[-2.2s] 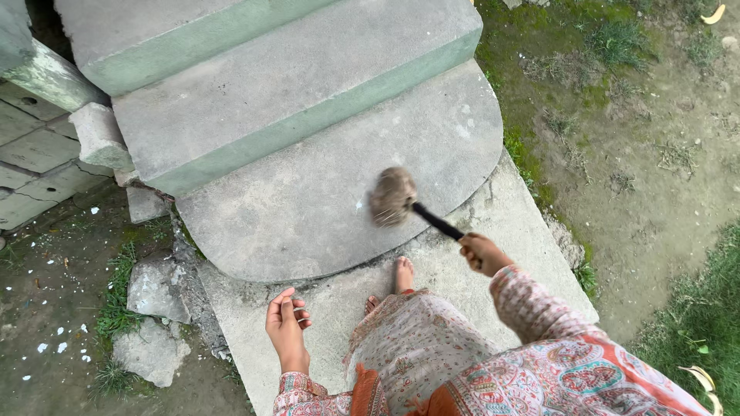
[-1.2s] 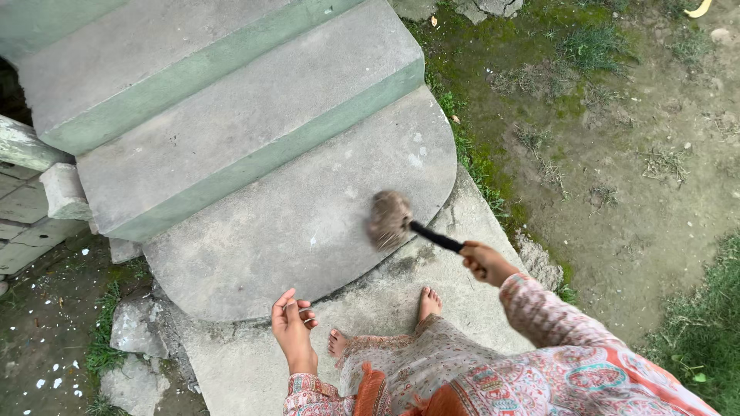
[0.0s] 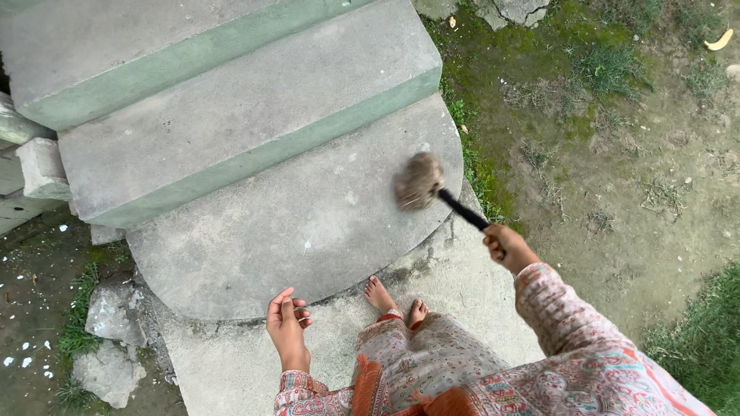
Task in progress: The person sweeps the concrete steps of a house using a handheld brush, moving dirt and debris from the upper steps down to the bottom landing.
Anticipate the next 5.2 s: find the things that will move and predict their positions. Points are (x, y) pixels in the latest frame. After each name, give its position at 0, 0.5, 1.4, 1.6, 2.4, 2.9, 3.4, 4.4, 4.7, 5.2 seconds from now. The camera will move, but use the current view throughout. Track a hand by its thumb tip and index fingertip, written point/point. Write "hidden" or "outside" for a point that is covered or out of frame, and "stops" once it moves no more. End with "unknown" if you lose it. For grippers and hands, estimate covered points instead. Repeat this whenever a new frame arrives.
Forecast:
straw hand broom with black handle: (445, 196) (388, 175) (443, 134) (356, 154) (494, 101) (376, 168) (486, 128) (319, 376) (295, 327) (348, 221)
left hand: (287, 298)/(293, 289) (269, 282)/(275, 274) (285, 268)/(291, 260) (298, 265)/(302, 256) (313, 249)/(316, 242) (333, 246)/(338, 238) (340, 271)/(343, 263) outside outside outside
right hand: (486, 231)/(482, 231) (420, 232)/(418, 217) (448, 180)/(452, 182) (398, 205)/(398, 199) (475, 134)/(479, 137) (430, 193)/(433, 196) (528, 152)/(525, 158) (375, 349)/(361, 336) (368, 309)/(360, 292) (355, 239)/(363, 239)

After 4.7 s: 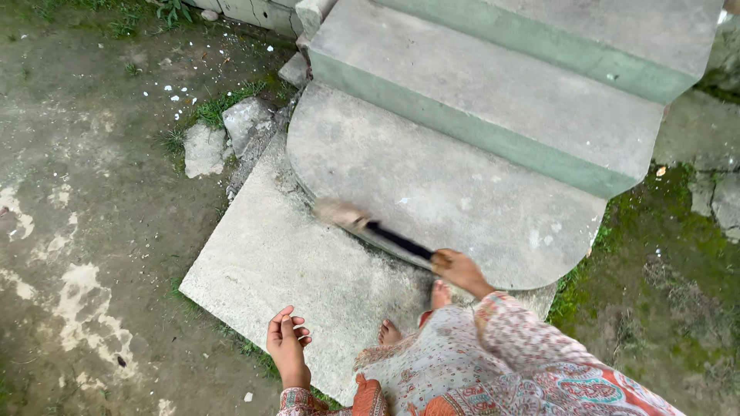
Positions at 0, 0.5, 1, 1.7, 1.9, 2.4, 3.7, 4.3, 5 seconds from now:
straw hand broom with black handle: (373, 228) (476, 200) (262, 193) (383, 132) (348, 123) (199, 65) (231, 127) (461, 262) (345, 155)
left hand: (286, 317)/(293, 308) (242, 289)/(250, 281) (210, 249)/(218, 242) (174, 161)/(181, 158) (155, 157)/(162, 154) (116, 145)/(126, 143) (192, 138)/(202, 138) (275, 162)/(284, 163) (289, 138)/(299, 141)
right hand: (433, 267)/(436, 253) (467, 217)/(472, 223) (317, 219)/(317, 208) (371, 160)/(378, 166) (338, 148)/(338, 153) (239, 97)/(247, 92) (272, 157)/(280, 160) (450, 306)/(445, 308) (360, 205)/(369, 202)

